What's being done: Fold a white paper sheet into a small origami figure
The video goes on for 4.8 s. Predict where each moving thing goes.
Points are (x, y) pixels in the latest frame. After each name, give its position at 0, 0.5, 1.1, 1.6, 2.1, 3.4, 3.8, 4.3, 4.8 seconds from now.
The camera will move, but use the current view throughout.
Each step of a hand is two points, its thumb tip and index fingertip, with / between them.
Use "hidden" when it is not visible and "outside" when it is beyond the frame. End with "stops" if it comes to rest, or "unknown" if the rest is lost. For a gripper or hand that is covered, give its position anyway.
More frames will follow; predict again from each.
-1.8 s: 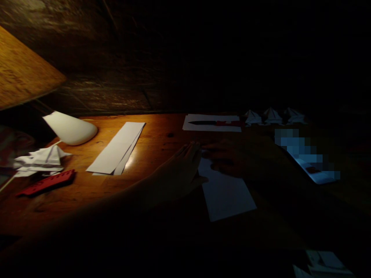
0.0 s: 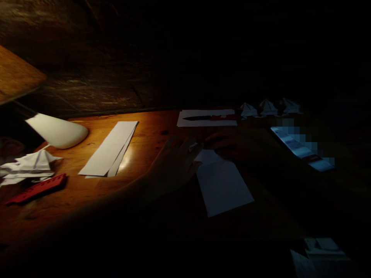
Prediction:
white paper strip with a folded end: (219, 181) (219, 181) (219, 180) (218, 180) (218, 180) (216, 188) (216, 186) stops
right hand: (218, 153)/(205, 151) (219, 154)/(206, 154) (224, 151)/(218, 155) (242, 151)/(226, 159) unknown

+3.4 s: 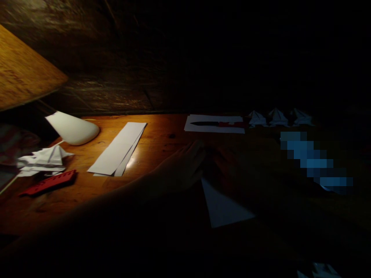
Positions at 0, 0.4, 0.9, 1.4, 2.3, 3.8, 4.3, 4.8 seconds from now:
white paper strip with a folded end: (220, 196) (221, 195) (219, 194) (219, 193) (220, 194) (224, 188) stops
right hand: (211, 168)/(211, 166) (212, 169)/(213, 167) (211, 168)/(214, 167) (209, 167)/(214, 167) (210, 168)/(214, 167) (245, 165)/(237, 173) (224, 168)/(213, 162) (217, 169)/(214, 168)

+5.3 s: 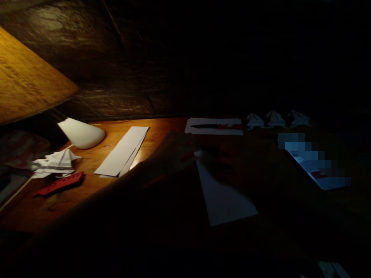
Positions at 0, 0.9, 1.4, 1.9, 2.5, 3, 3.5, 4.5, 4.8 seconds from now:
left hand: (195, 158)/(199, 150) (200, 165)/(194, 146) (201, 170)/(206, 149) (200, 169)/(214, 160) (196, 163)/(208, 156) (197, 162)/(206, 154) (192, 156)/(200, 148) (200, 163)/(195, 148) (200, 163)/(194, 147)

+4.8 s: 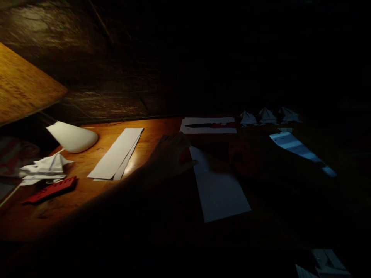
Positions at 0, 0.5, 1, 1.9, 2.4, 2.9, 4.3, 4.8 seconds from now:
white paper strip with a folded end: (216, 184) (215, 179) (208, 166) (195, 190) (197, 181) (191, 174) (191, 176) (195, 175)
left hand: (196, 162)/(189, 146) (193, 150)/(190, 145) (191, 144)/(190, 138) (199, 166)/(200, 147) (201, 160)/(201, 146) (196, 155)/(195, 142) (196, 156)/(195, 141) (198, 159)/(198, 145)
right hand: (231, 165)/(232, 166) (211, 165)/(209, 159) (220, 144)/(221, 147) (201, 180)/(202, 142) (220, 148)/(218, 141) (227, 137)/(226, 127) (226, 146)/(221, 134) (219, 145)/(218, 140)

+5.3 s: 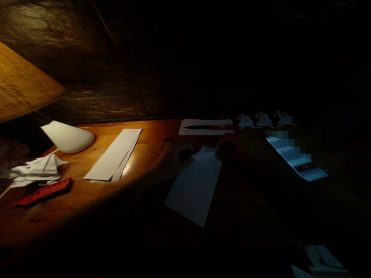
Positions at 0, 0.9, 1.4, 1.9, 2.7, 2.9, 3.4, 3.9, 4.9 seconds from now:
white paper strip with a folded end: (197, 183) (202, 189) (206, 191) stops
left hand: (194, 159)/(194, 155) (195, 170)/(214, 167) (203, 185)/(219, 173) (203, 184)/(221, 180) (202, 184)/(222, 180) (202, 182)/(221, 179) stops
right hand: (222, 151)/(217, 150) (222, 152)/(209, 152) (222, 150)/(213, 149) (225, 151)/(215, 151) (226, 147)/(223, 148) (227, 146)/(223, 147) (225, 147)/(222, 147) (224, 146)/(217, 140) (225, 146)/(215, 139)

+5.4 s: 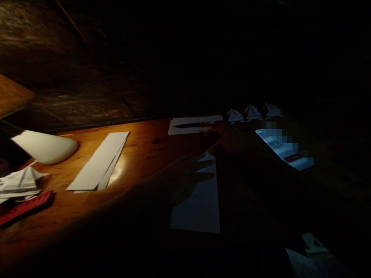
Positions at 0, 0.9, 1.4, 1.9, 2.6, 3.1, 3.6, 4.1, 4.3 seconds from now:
left hand: (192, 183)/(214, 178) (192, 183)/(213, 177) (192, 184)/(213, 177) (192, 183)/(213, 179) (193, 184)/(213, 180) (195, 185)/(213, 179) (196, 186)/(214, 179) (196, 190)/(213, 179) (199, 193)/(213, 179)
right hand: (216, 142)/(205, 137) (218, 139)/(206, 136) (210, 147)/(207, 136) (210, 146)/(207, 136) (210, 146)/(207, 135) (210, 146)/(207, 136) (212, 145)/(206, 136) (210, 146)/(207, 136) (208, 148)/(207, 136)

